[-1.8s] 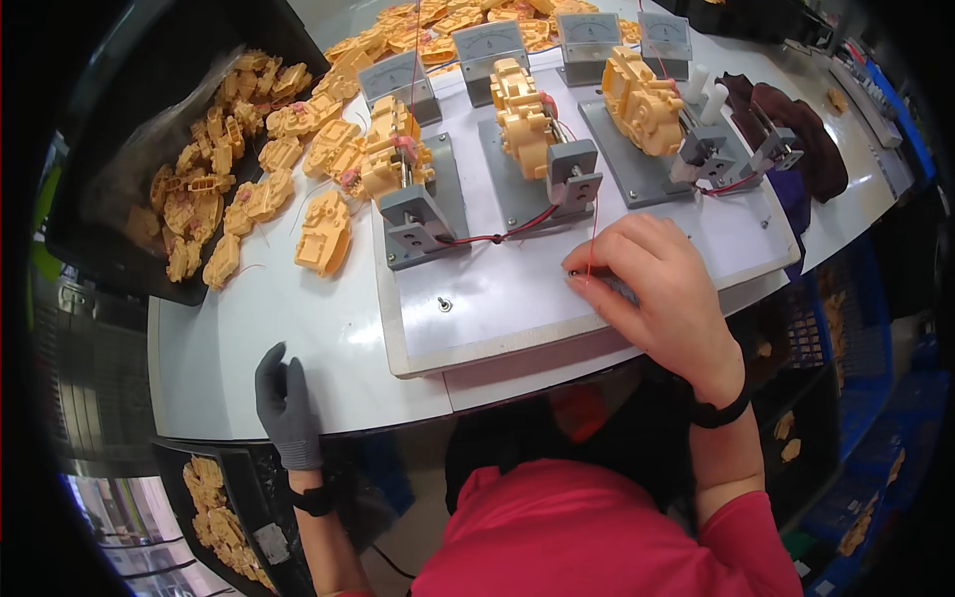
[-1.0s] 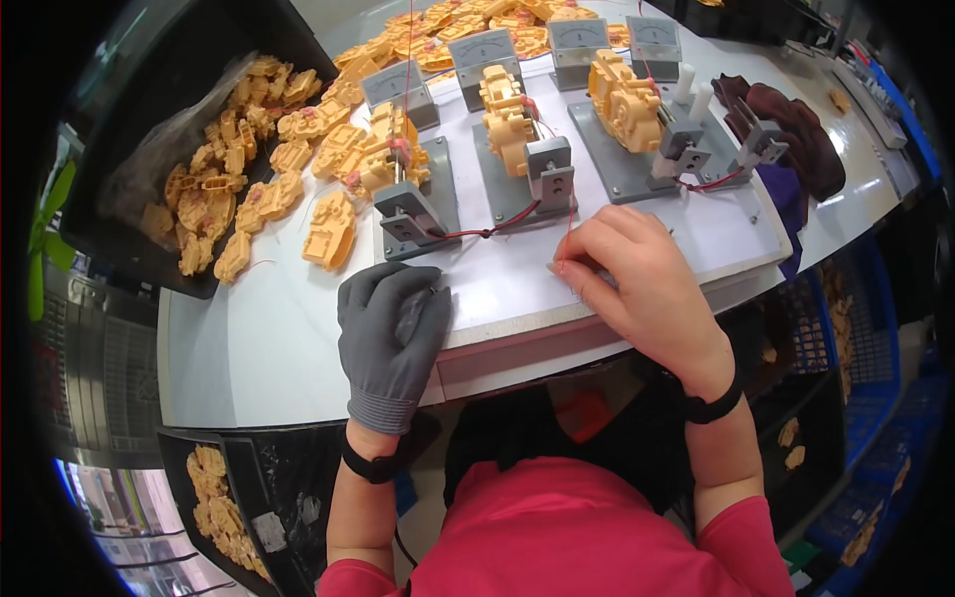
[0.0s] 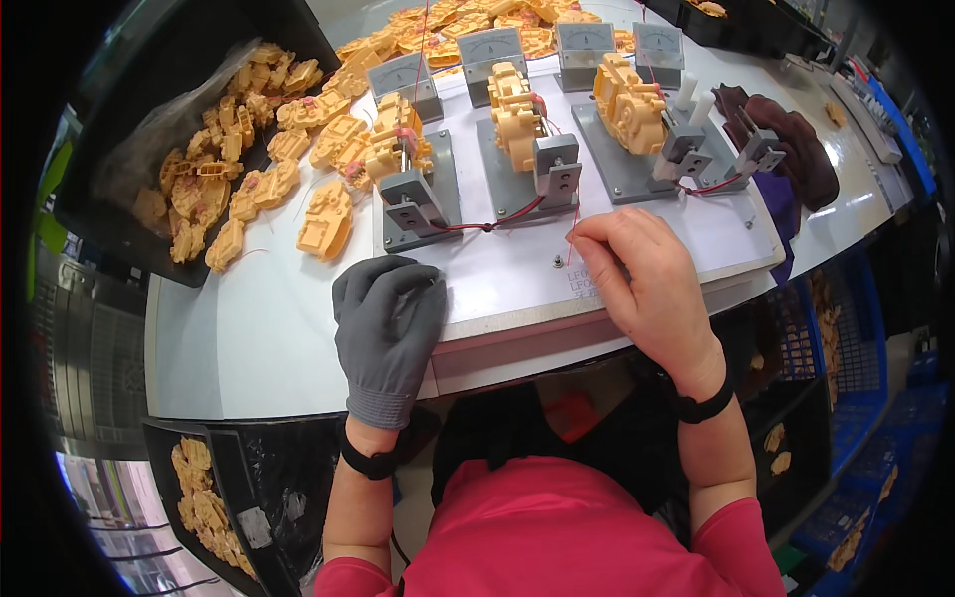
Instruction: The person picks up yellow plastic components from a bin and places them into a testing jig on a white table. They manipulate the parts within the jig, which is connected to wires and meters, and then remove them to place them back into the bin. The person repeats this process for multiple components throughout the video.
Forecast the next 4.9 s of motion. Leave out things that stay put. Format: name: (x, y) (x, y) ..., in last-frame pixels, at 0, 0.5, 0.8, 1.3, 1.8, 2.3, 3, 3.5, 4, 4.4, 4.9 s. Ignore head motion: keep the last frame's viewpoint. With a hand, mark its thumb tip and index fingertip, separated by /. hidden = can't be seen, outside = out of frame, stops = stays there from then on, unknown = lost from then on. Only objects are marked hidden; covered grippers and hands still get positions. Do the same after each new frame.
left hand: (427, 296)/(421, 277) (424, 298)/(423, 284) (423, 295)/(422, 281) (444, 296)/(439, 282) (430, 319)/(426, 298) (420, 326)/(415, 309) (427, 320)/(418, 306) (439, 298)/(429, 282) (442, 288)/(431, 276) stops
right hand: (587, 246)/(587, 237) (586, 249)/(586, 238) (588, 246)/(588, 237) (799, 530)/(833, 550) (830, 403)/(863, 389) (822, 394)/(849, 390) (829, 416)/(854, 434) unknown

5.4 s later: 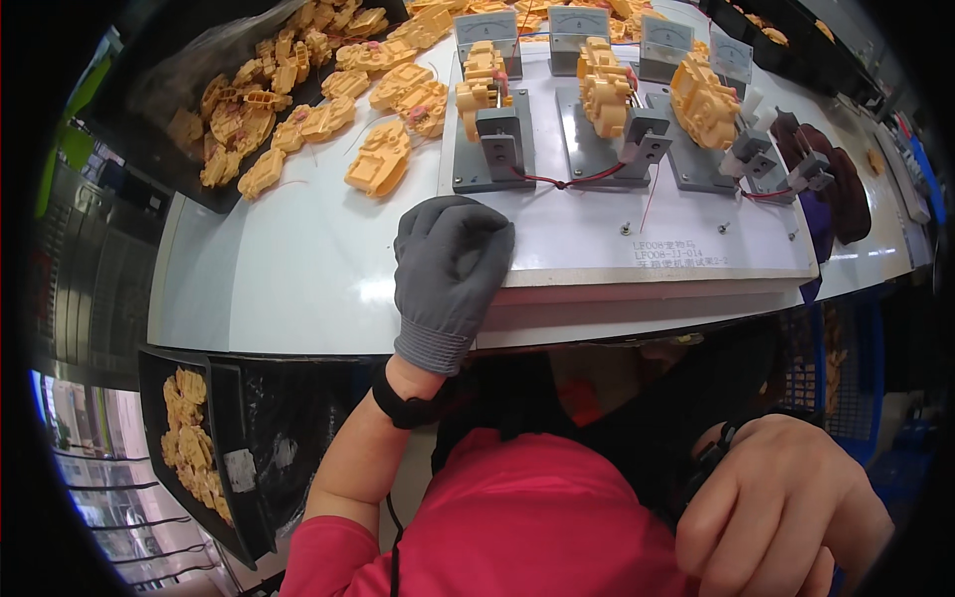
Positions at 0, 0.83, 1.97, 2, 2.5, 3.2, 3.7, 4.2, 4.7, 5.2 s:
yellow plastic gearbox with red wire: (483, 88) (483, 88) (483, 88) (483, 88) (483, 88) (483, 88) (483, 88) (483, 88) (483, 88) (456, 74)
left hand: (506, 238)/(496, 227) (507, 237)/(498, 226) (486, 251)/(481, 237) (478, 253)/(472, 239) (461, 244)/(456, 238) (488, 247)/(484, 234) (497, 250)/(494, 235) (501, 250)/(499, 239) (454, 98)/(434, 89) (468, 51)/(452, 17)

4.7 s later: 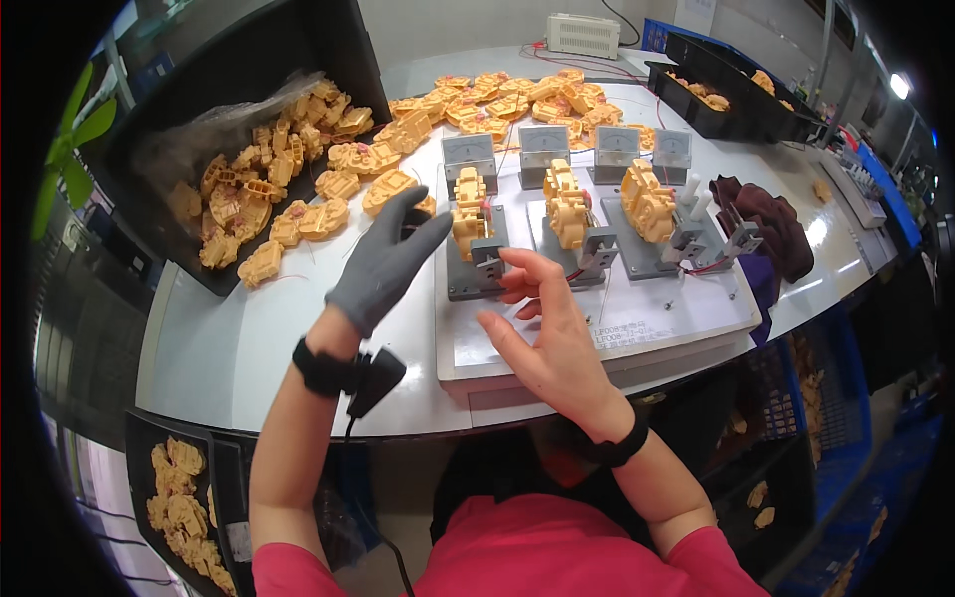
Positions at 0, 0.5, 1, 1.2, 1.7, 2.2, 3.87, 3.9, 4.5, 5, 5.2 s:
yellow plastic gearbox with red wire: (470, 210) (446, 194) (677, 381) (725, 415) hidden hidden hidden hidden hidden hidden hidden
left hand: (449, 219)/(427, 203) (456, 172)/(440, 134) (648, 394)/(647, 282) (591, 384)/(574, 280) (383, 364)/(377, 329) (420, 374)/(419, 343) (425, 378)/(423, 347) (425, 378)/(423, 346) (430, 374)/(427, 344) (387, 290)/(381, 241) (449, 244)/(445, 167)
right hand: (489, 319)/(502, 260) (460, 314)/(465, 273) (644, 404)/(666, 325) (734, 421)/(729, 397) (762, 409)/(762, 403) (606, 336)/(608, 313) (603, 339)/(602, 325) (602, 338)/(602, 326) (629, 322)/(641, 295) (621, 265)/(631, 234) (614, 264)/(624, 237)

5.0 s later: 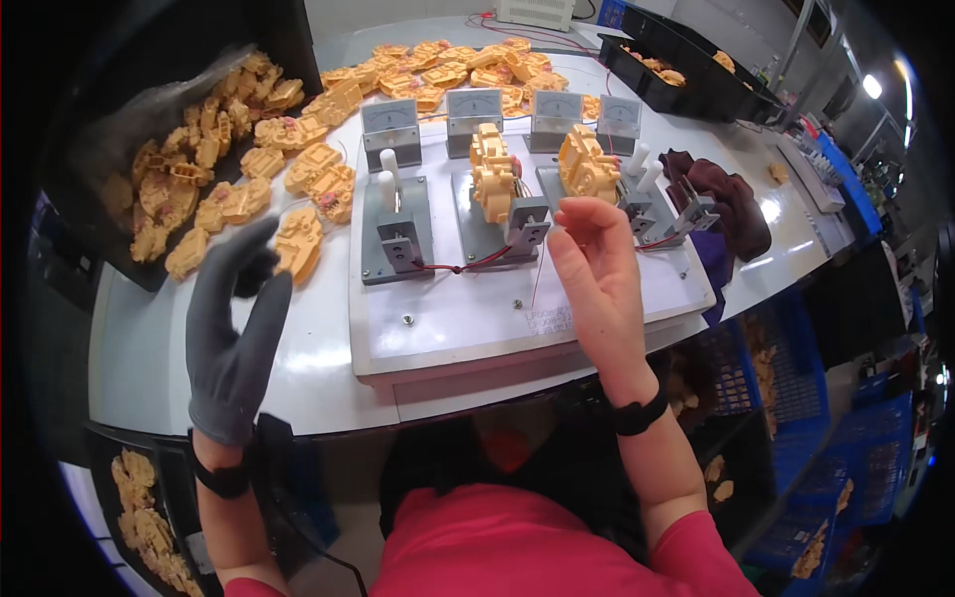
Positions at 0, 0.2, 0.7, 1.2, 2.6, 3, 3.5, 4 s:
left hand: (288, 282)/(279, 226) (345, 225)/(340, 135) (456, 195)/(509, 121) (485, 183)/(503, 169) (326, 345)/(324, 323) (344, 366)/(329, 333) stops
right hand: (553, 241)/(565, 206) (545, 240)/(558, 210) (524, 258)/(538, 213) (518, 256)/(529, 236) (624, 279)/(633, 251) (618, 298)/(622, 291) stops

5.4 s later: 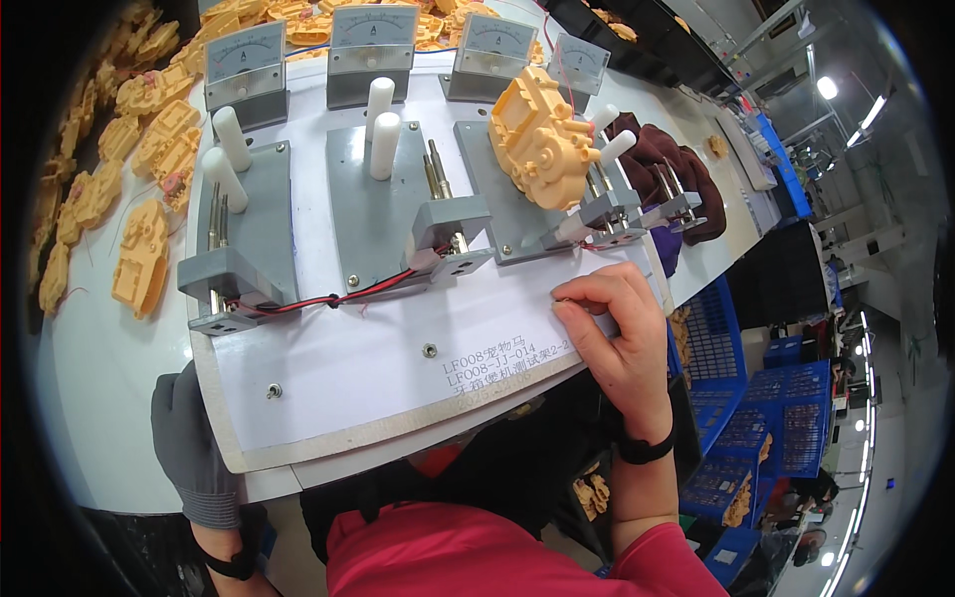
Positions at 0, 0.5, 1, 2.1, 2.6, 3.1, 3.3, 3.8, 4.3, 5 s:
left hand: (227, 401)/(200, 361) (225, 400)/(201, 360) (225, 398)/(203, 360) (226, 397)/(202, 358) (229, 420)/(207, 380) (221, 381)/(204, 351) (223, 372)/(205, 343) (211, 377)/(194, 352) (217, 378)/(200, 346) (205, 384)/(186, 351)
right hand: (559, 311)/(567, 296) (561, 308)/(567, 296) (560, 308)/(567, 298) (560, 309)/(569, 300) (555, 301)/(562, 291) outside unknown

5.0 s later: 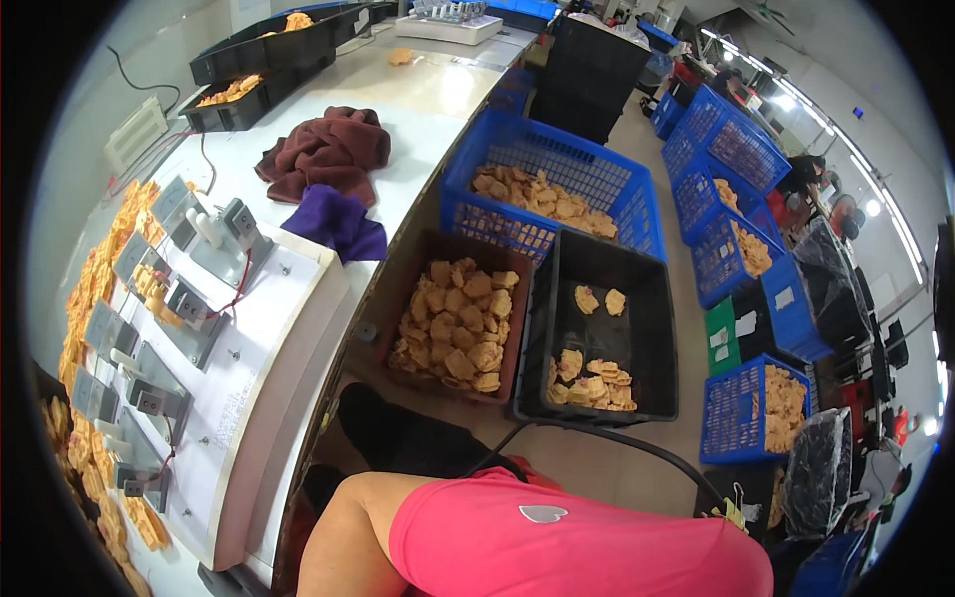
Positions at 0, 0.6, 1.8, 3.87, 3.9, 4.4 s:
left hand: (226, 559)/(210, 552) (227, 561)/(211, 553) (246, 560)/(223, 551) (238, 548)/(217, 537) (239, 548)/(217, 536) (247, 562)/(222, 553)
right hand: outside outside (254, 309)/(247, 304) (299, 296)/(294, 292) (297, 299)/(292, 295) (262, 347)/(257, 338)

